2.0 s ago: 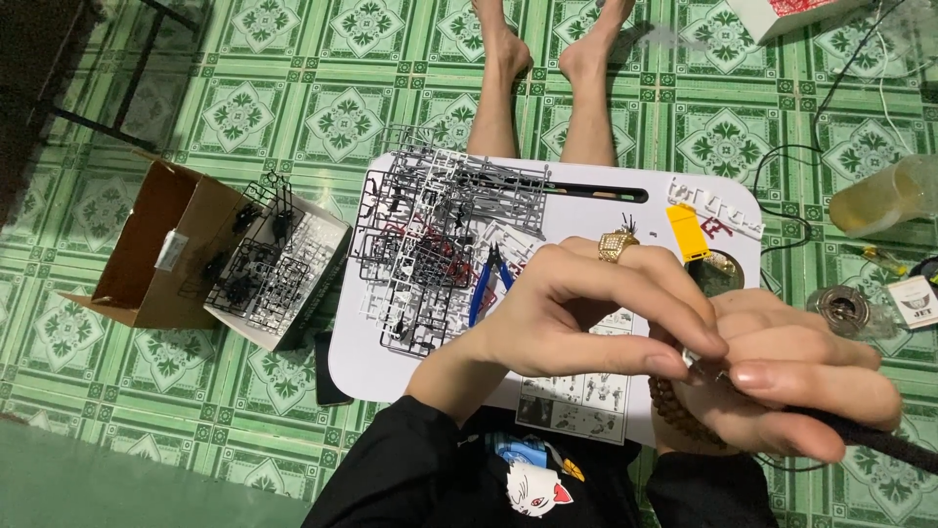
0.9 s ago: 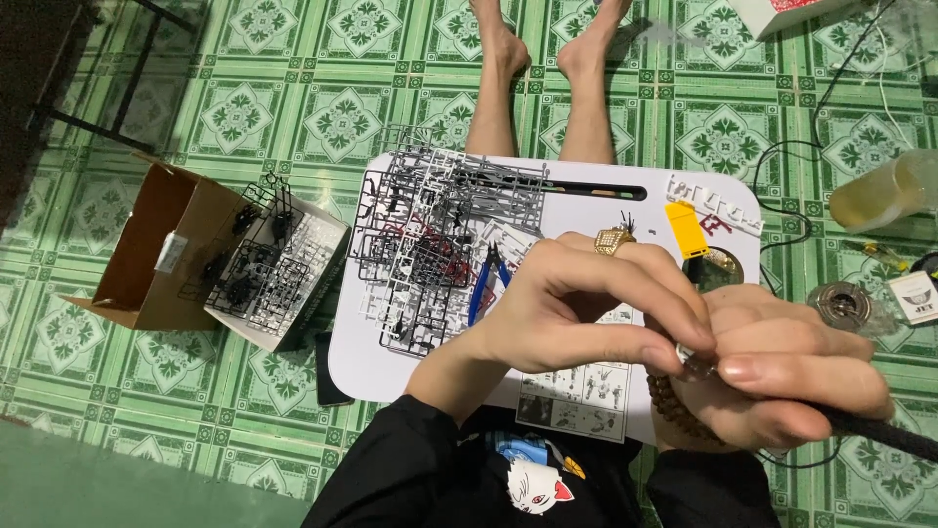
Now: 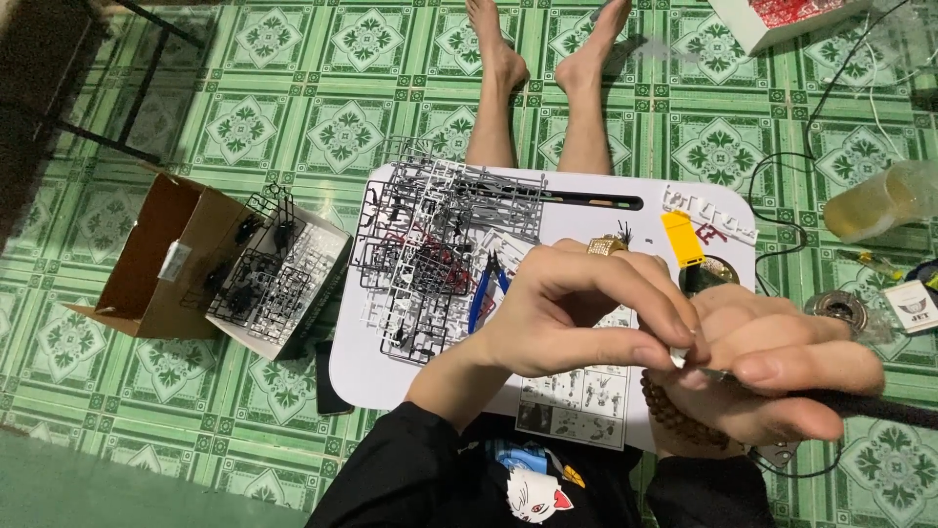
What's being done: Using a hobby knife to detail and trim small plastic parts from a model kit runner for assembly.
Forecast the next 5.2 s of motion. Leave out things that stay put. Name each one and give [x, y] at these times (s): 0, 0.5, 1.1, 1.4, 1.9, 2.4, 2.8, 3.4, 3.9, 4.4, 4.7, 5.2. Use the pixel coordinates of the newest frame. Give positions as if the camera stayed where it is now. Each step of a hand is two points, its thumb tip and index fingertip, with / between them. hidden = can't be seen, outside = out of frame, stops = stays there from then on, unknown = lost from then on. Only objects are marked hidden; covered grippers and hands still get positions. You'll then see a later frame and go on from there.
black-handled hobby knife: [830, 399] [812, 420] [805, 425] [803, 424] [803, 424] [804, 418] [802, 421] [827, 405] [819, 417] stops
left hand: [659, 366]/[668, 338] [654, 379]/[651, 339] [659, 384]/[659, 348] [657, 377]/[660, 346] [661, 374]/[659, 344] [660, 370]/[658, 339] [658, 376]/[657, 341] [669, 376]/[676, 340] [660, 387]/[671, 355] [660, 393]/[667, 362] [660, 393]/[669, 362] [663, 388]/[672, 352]
right hand: [832, 439]/[769, 374] [740, 404]/[757, 376] [726, 407]/[747, 386] [733, 407]/[744, 384] [721, 402]/[740, 381] [721, 396]/[735, 375] [721, 396]/[735, 374] [806, 428]/[774, 375] [794, 447]/[756, 376] [789, 444]/[759, 378] [795, 441]/[763, 381] [787, 428]/[758, 373]

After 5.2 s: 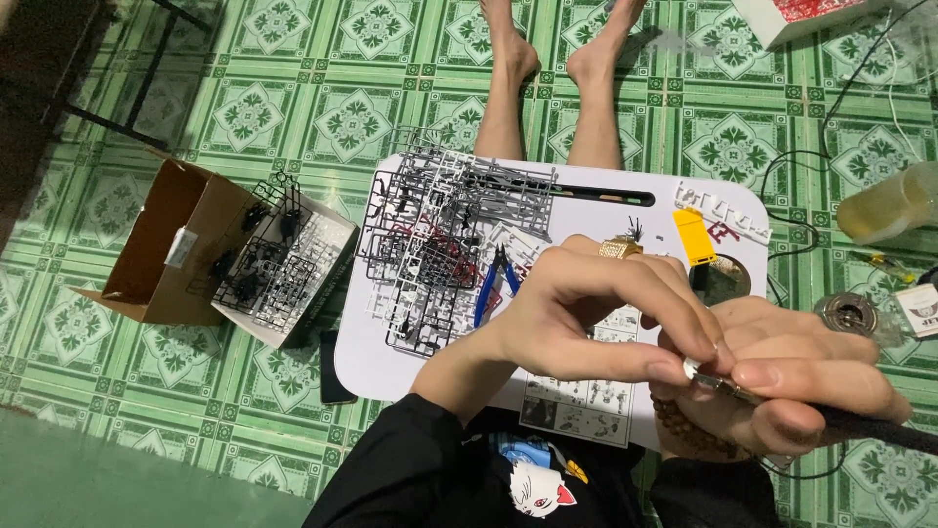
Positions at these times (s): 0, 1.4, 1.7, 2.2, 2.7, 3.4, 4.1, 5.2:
right hand: [802, 432]/[773, 375] [816, 428]/[768, 379] [825, 434]/[775, 379] [817, 430]/[770, 382] [801, 424]/[763, 375] [796, 400]/[751, 371] [829, 435]/[769, 378] [803, 418]/[760, 380]

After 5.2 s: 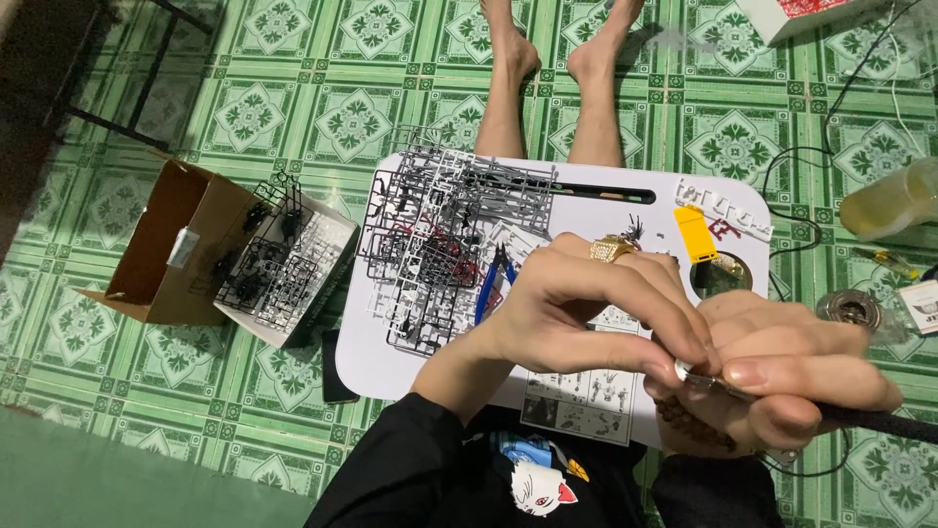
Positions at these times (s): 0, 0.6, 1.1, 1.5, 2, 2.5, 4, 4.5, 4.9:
black-handled hobby knife: [830, 414] [825, 409] [832, 399] [828, 404] [826, 401] [831, 388] [848, 436] [869, 418] [880, 434]
small white plastic model part: [682, 370] [680, 367] [681, 374] [681, 369] [680, 363] [679, 363] [691, 338] [705, 344] [705, 348]
left hand: [667, 385]/[679, 354] [666, 385]/[678, 354] [664, 386]/[676, 359] [667, 383]/[677, 356] [666, 376]/[678, 349] [665, 371]/[673, 349] [680, 364]/[678, 327] [687, 374]/[699, 320] [679, 377]/[703, 322]
right hand: [805, 418]/[762, 379] [792, 410]/[762, 374] [814, 414]/[760, 375] [810, 412]/[765, 375] [787, 387]/[759, 371] [775, 381]/[758, 366] [822, 443]/[793, 377] [867, 452]/[818, 377] [867, 452]/[836, 384]

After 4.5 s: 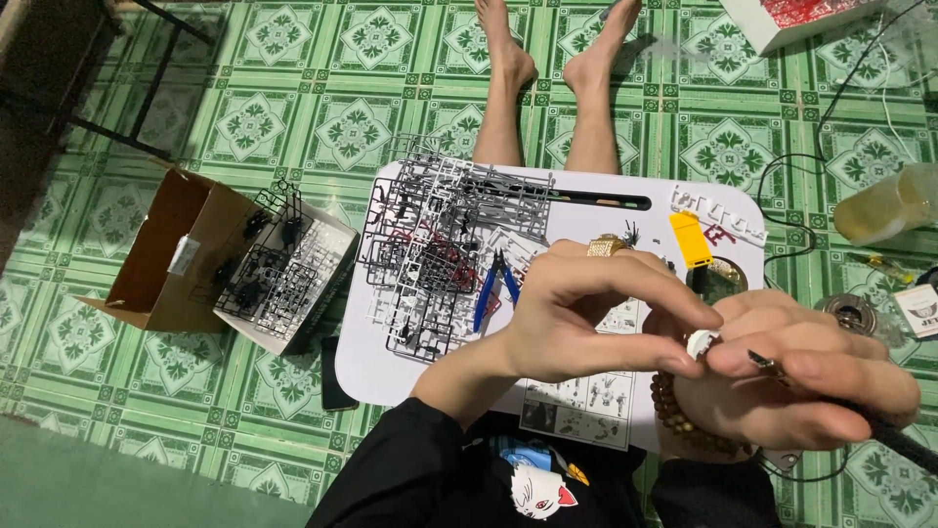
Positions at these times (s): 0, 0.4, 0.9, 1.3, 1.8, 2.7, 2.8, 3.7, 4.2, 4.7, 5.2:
black-handled hobby knife: [862, 415] [873, 430] [867, 427] [864, 420] [876, 437] [809, 444] [798, 442] [774, 445] [823, 449] [846, 446] [825, 428]
small white plastic model part: [701, 343] [701, 347] [698, 353] [710, 356] [713, 336] [692, 348] [691, 346] [691, 354] [701, 361] [710, 358] [709, 366]
left hand: [683, 373]/[695, 320] [676, 376]/[699, 321] [674, 375]/[701, 328] [680, 381]/[708, 335] [694, 365]/[710, 322] [680, 384]/[672, 350] [678, 382]/[670, 348] [682, 386]/[667, 357] [690, 395]/[675, 362] [709, 391]/[694, 368] [712, 396]/[691, 377]
right hand: [860, 449]/[812, 375] [860, 449]/[829, 382] [849, 436]/[812, 387] [844, 435]/[812, 372] [854, 450]/[837, 371] [740, 410]/[778, 388] [720, 407]/[766, 387] [689, 398]/[737, 381] [768, 422]/[809, 404] [803, 423]/[821, 394] [793, 408]/[793, 381]

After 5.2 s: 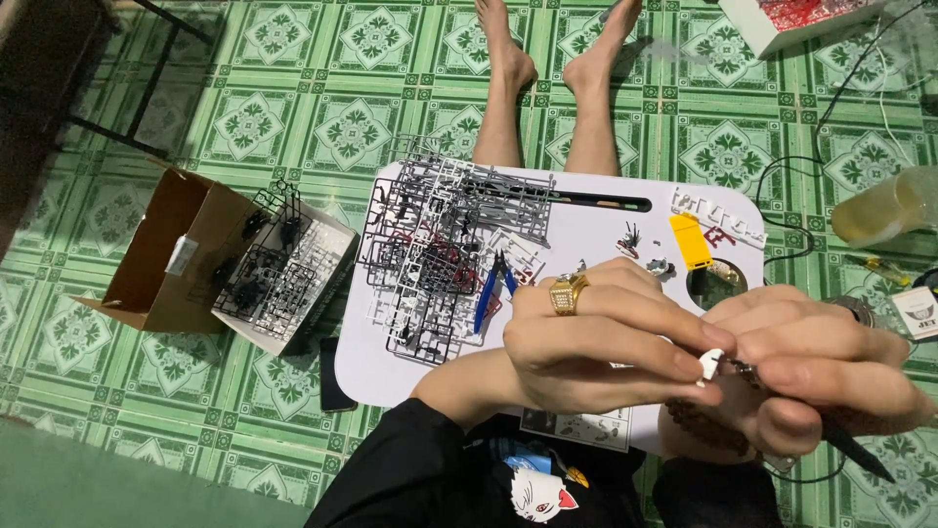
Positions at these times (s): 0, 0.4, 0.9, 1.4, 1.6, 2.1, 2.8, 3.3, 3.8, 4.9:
black-handled hobby knife: [824, 425] [819, 429] [809, 426] [816, 427] [837, 414] [822, 421] [851, 421] [837, 429] [842, 447] [847, 388]
small white plastic model part: [709, 364] [714, 366] [717, 366] [715, 368] [715, 359] [730, 351] [729, 349] [715, 336] [707, 342] hidden
left hand: [712, 393]/[692, 375] [715, 394]/[692, 376] [720, 396]/[697, 378] [712, 396]/[695, 382] [715, 389]/[697, 366] [722, 370]/[721, 358] [707, 369]/[709, 358] [700, 361]/[697, 340] [693, 369]/[698, 352] [689, 318]/[702, 293]
right hand: [792, 405]/[792, 378] [794, 426]/[782, 383] [775, 419]/[772, 388] [794, 429]/[784, 388] [871, 462]/[833, 384] [858, 470]/[823, 385] [843, 409]/[819, 376] [804, 400]/[801, 378] [835, 439]/[786, 377] [844, 397]/[801, 328]

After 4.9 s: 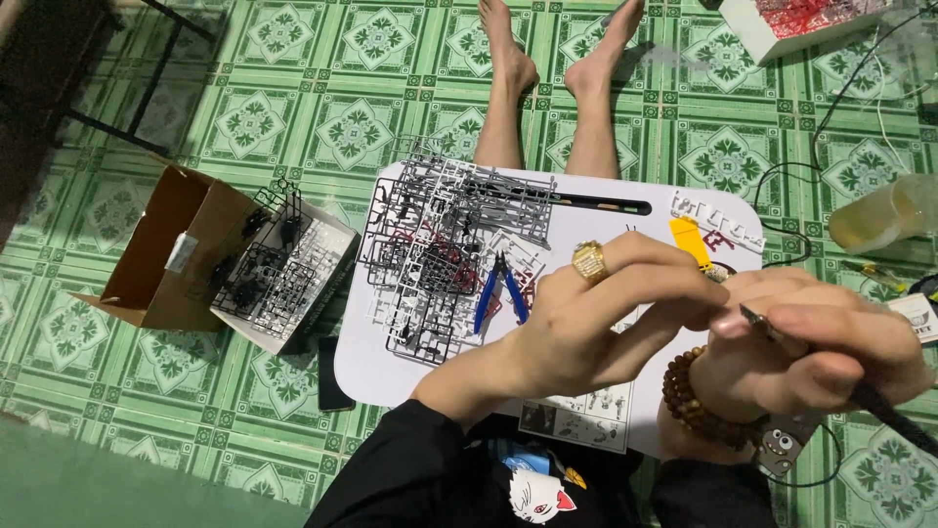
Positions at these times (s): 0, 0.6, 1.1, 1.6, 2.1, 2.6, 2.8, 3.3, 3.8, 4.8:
black-handled hobby knife: [853, 386] [829, 375] [850, 364] [852, 406] [830, 430] [824, 431] [826, 436] [803, 436] [790, 431] [842, 407]
small white plastic model part: hidden hidden hidden [705, 317] [718, 333] [716, 335] [715, 333] [714, 329] [714, 325] [719, 332]
left hand: [696, 315]/[711, 289] [700, 321]/[698, 286] [665, 281]/[669, 255] [676, 332]/[678, 321] [693, 354]/[695, 331] [687, 362]/[692, 332] [696, 358]/[690, 331] [695, 356]/[693, 324] [699, 352]/[694, 325] [700, 362]/[695, 336]
right hand: [851, 393]/[807, 326] [775, 345]/[766, 315] [823, 328]/[817, 296] [846, 416]/[795, 351] [844, 466]/[808, 372] [835, 464]/[801, 372] [830, 460]/[801, 379] [794, 431]/[782, 372] [776, 422]/[781, 362] [839, 401]/[791, 355]

